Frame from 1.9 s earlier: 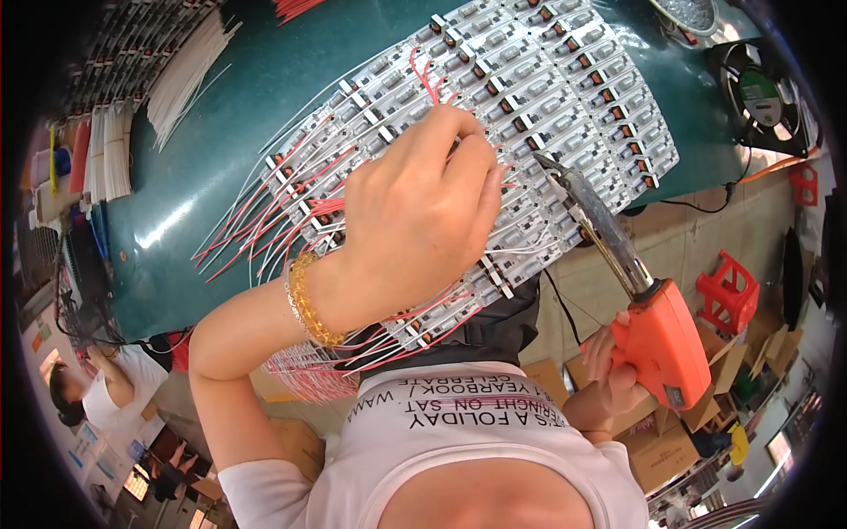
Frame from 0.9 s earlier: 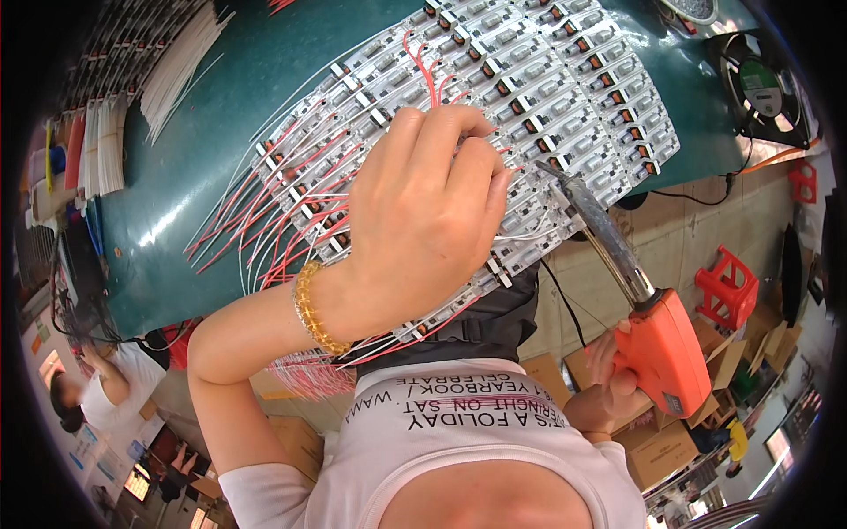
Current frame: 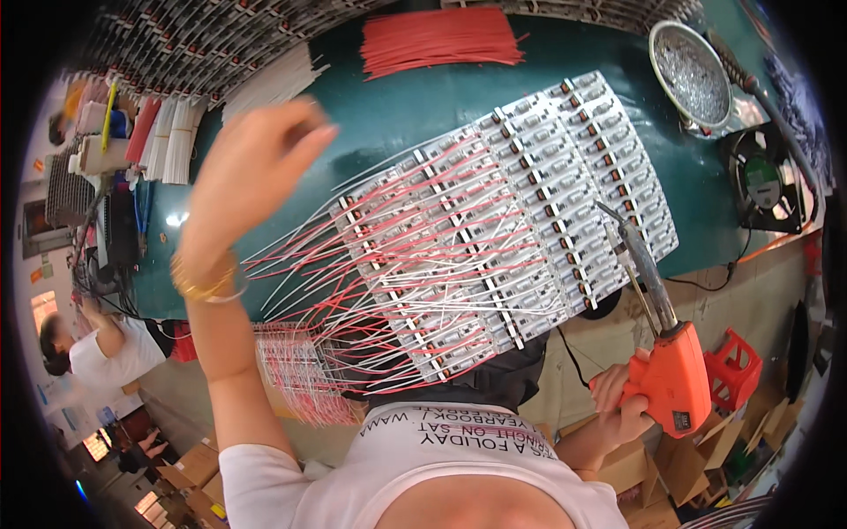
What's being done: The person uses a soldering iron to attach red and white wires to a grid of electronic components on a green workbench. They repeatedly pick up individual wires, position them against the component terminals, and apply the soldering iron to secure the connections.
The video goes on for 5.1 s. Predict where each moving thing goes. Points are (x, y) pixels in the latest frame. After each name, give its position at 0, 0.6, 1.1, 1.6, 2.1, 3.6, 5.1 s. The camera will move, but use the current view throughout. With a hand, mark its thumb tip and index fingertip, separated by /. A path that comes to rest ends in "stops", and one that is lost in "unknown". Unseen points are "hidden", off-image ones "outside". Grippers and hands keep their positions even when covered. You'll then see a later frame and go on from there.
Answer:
orange soldering gun: (672, 344) (674, 316) (677, 343) (643, 398) (627, 394) (638, 403) (637, 420)
small bunch of red wires: hidden (476, 11) (482, 72) (512, 274) (518, 278) (528, 291) (531, 300)
left hand: (322, 146)/(310, 149) (472, 17)/(457, 18) (502, 89)/(492, 85) (511, 276)/(501, 276) (511, 281)/(504, 283) (519, 288)/(518, 286) (532, 300)/(523, 302)
right hand: (636, 409)/(639, 342) (643, 384)/(640, 325) (640, 410)/(643, 344) (606, 457)/(614, 384) (587, 453)/(584, 418) (609, 458)/(603, 411) (606, 472)/(611, 414)

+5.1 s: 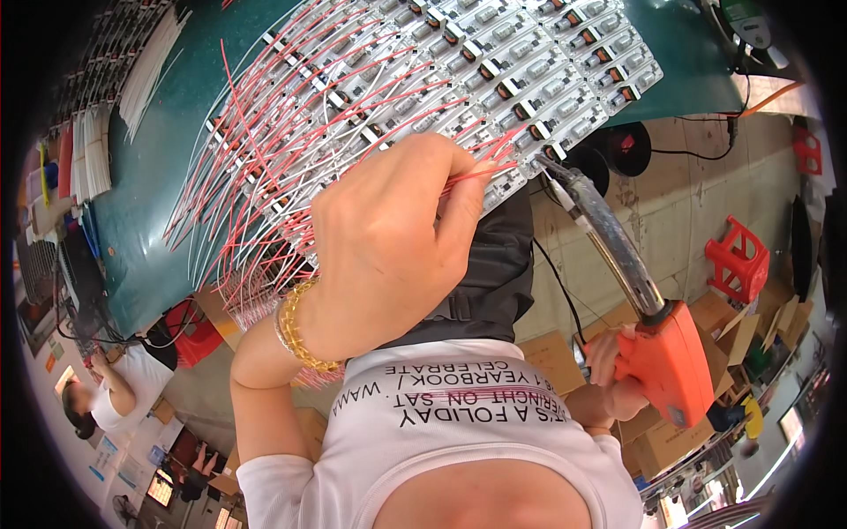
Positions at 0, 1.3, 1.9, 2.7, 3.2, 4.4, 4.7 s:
orange soldering gun: (659, 324) (647, 324) (664, 327) (793, 97) (659, 46) (661, 50) (694, 76)
small bunch of red wires: (470, 172) (489, 192) (490, 191) outside outside outside outside
left hand: (471, 172)/(456, 176) (478, 197)/(474, 195) (474, 192)/(478, 189) outside outside outside outside
right hand: (629, 400)/(624, 318) (621, 386)/(609, 347) (628, 393)/(627, 316) (767, 195)/(746, 113) (687, 131)/(656, 103) (676, 138)/(647, 100) (697, 158)/(658, 108)

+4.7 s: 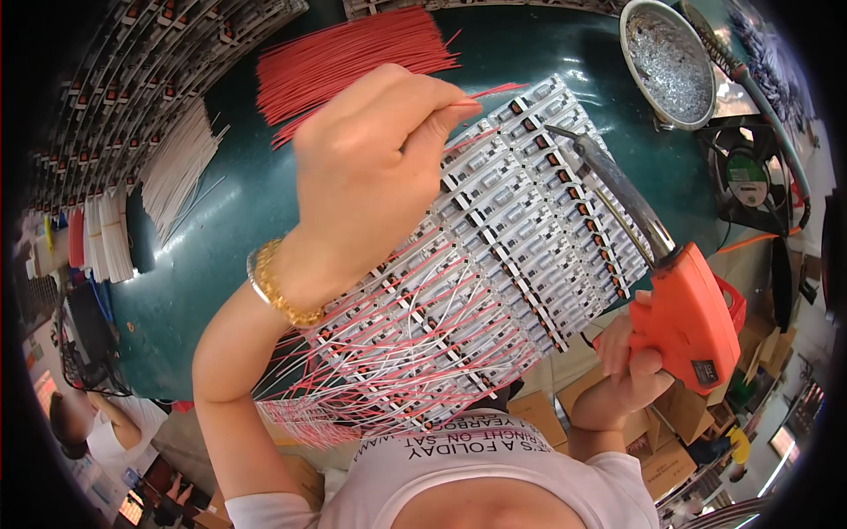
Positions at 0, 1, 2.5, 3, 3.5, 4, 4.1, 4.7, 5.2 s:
orange soldering gun: (676, 274) (653, 270) (638, 287) (653, 293) (640, 301) (648, 309) (649, 310) (663, 312) (640, 317)
small bunch of red wires: (470, 99) (460, 173) (474, 180) (482, 176) (499, 199) (500, 199) (499, 199) (521, 184) (533, 197)
left hand: (466, 115)/(447, 120) (469, 169)/(454, 169) (484, 176)/(470, 176) (482, 174)/(473, 173) (492, 193)/(493, 190) (498, 193)/(497, 189) (499, 193)/(497, 189) (489, 187)/(490, 183) (521, 199)/(517, 204)
right hand: (652, 359)/(643, 282) (635, 358)/(628, 290) (612, 371)/(627, 302) (633, 374)/(627, 302) (611, 376)/(616, 316) (632, 380)/(624, 311) (631, 379)/(621, 311) (638, 391)/(627, 312) (621, 387)/(614, 330)

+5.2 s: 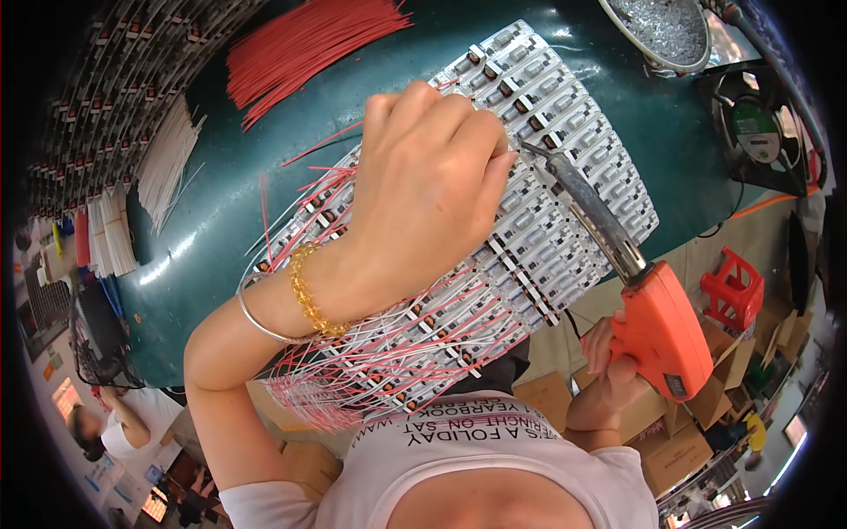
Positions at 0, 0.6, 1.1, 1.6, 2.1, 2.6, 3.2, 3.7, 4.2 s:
orange soldering gun: (647, 288) (646, 291) (640, 288) (749, 311) (717, 264) (653, 294) (664, 295) (652, 290) (675, 311)
small bunch of red wires: hidden hidden hidden hidden hidden hidden hidden (331, 22) (482, 177)
left hand: (498, 155)/(491, 159) (499, 153)/(493, 160) (500, 151)/(493, 158) (498, 152)/(490, 159) (496, 157)/(493, 158) (494, 158)/(494, 160) (486, 137)/(480, 126) (334, 22)/(328, 19) (477, 182)/(468, 178)
right hand: (625, 368)/(619, 303) (609, 369)/(623, 300) (612, 371)/(619, 295) (691, 390)/(713, 287) (680, 338)/(679, 264) (634, 355)/(622, 312) (626, 369)/(629, 294) (624, 362)/(619, 290) (638, 392)/(631, 300)

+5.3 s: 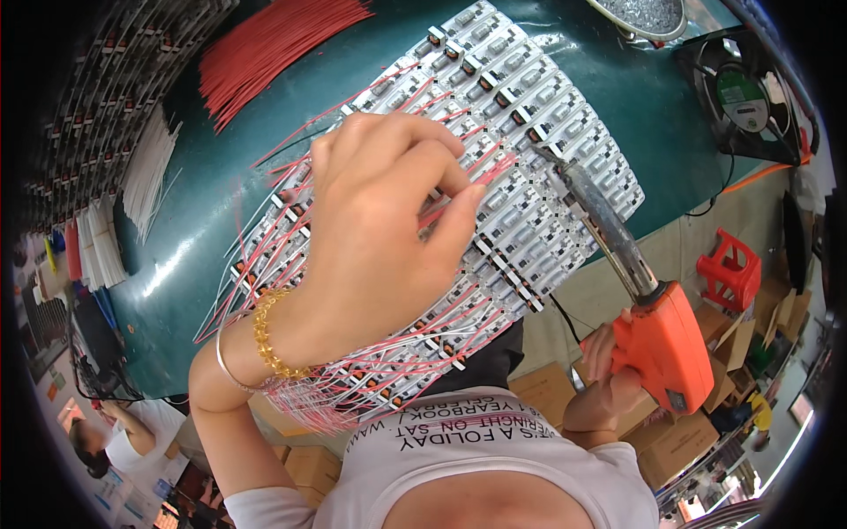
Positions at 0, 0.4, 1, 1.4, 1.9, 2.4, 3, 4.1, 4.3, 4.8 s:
orange soldering gun: (656, 307) (632, 308) (661, 319) (640, 319) (648, 321) (646, 328) (649, 327) (670, 334) (662, 347) (635, 338)
small bunch of red wires: (466, 190) (468, 191) (476, 195) (495, 202) (502, 194) (519, 210) (524, 205) hidden hidden hidden
small bunch of red wires: hidden hidden hidden hidden hidden hidden hidden (502, 191) (517, 216) (520, 217)
left hand: (455, 190)/(451, 191) (458, 195)/(454, 193) (471, 204)/(463, 203) (482, 208)/(474, 209) (480, 201)/(475, 205) (507, 212)/(499, 221) (509, 210)/(504, 217) (449, 181)/(436, 178) (506, 231)/(496, 233) (505, 228)/(497, 235)
right hand: (627, 384)/(624, 301) (601, 380)/(590, 343) (628, 392)/(624, 307) (609, 392)/(600, 344) (618, 395)/(617, 317) (618, 394)/(611, 343) (622, 394)/(626, 318) (634, 398)/(633, 320) (629, 415)/(633, 332) (605, 402)/(597, 365)

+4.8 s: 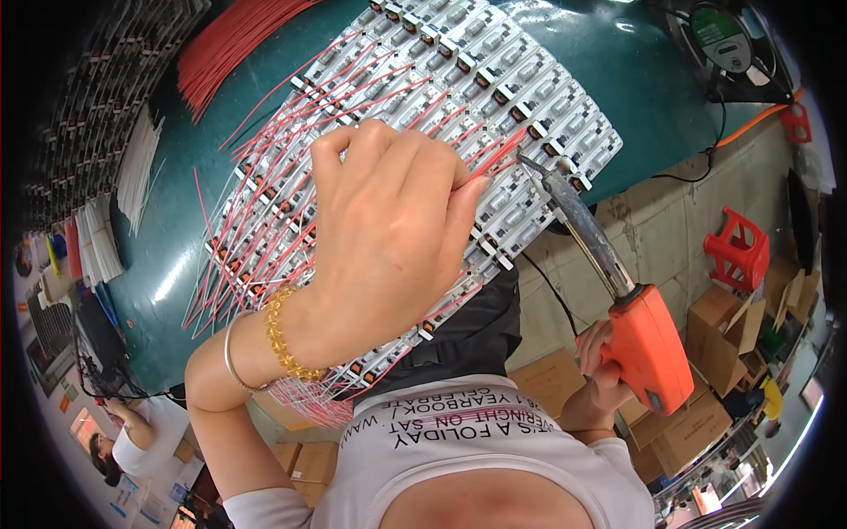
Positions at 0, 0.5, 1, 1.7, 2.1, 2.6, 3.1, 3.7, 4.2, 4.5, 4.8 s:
orange soldering gun: (634, 309) (659, 315) (637, 314) (641, 313) (664, 318) (649, 330) (656, 334) (658, 341) (649, 342) (668, 333) (692, 315)
small bunch of red wires: (483, 171) (485, 156) (497, 195) (493, 194) (496, 192) (527, 201) (524, 198) (543, 214) (540, 209) (540, 208) (512, 184)
left hand: (469, 184)/(458, 189) (465, 178)/(462, 181) (483, 211)/(467, 223) (481, 208)/(464, 223) (482, 206)/(465, 221) (512, 216)/(500, 232) (510, 213)/(500, 228) (521, 228)/(514, 241) (516, 222)/(511, 240) (518, 221)/(510, 238) (469, 189)/(461, 192)
right hand: (602, 380)/(595, 341) (624, 389)/(622, 302) (605, 388)/(599, 342) (621, 376)/(593, 337) (631, 396)/(625, 305) (623, 401)/(615, 325) (622, 398)/(607, 342) (625, 405)/(622, 325) (617, 405)/(606, 359) (629, 399)/(630, 318) (650, 385)/(651, 301)

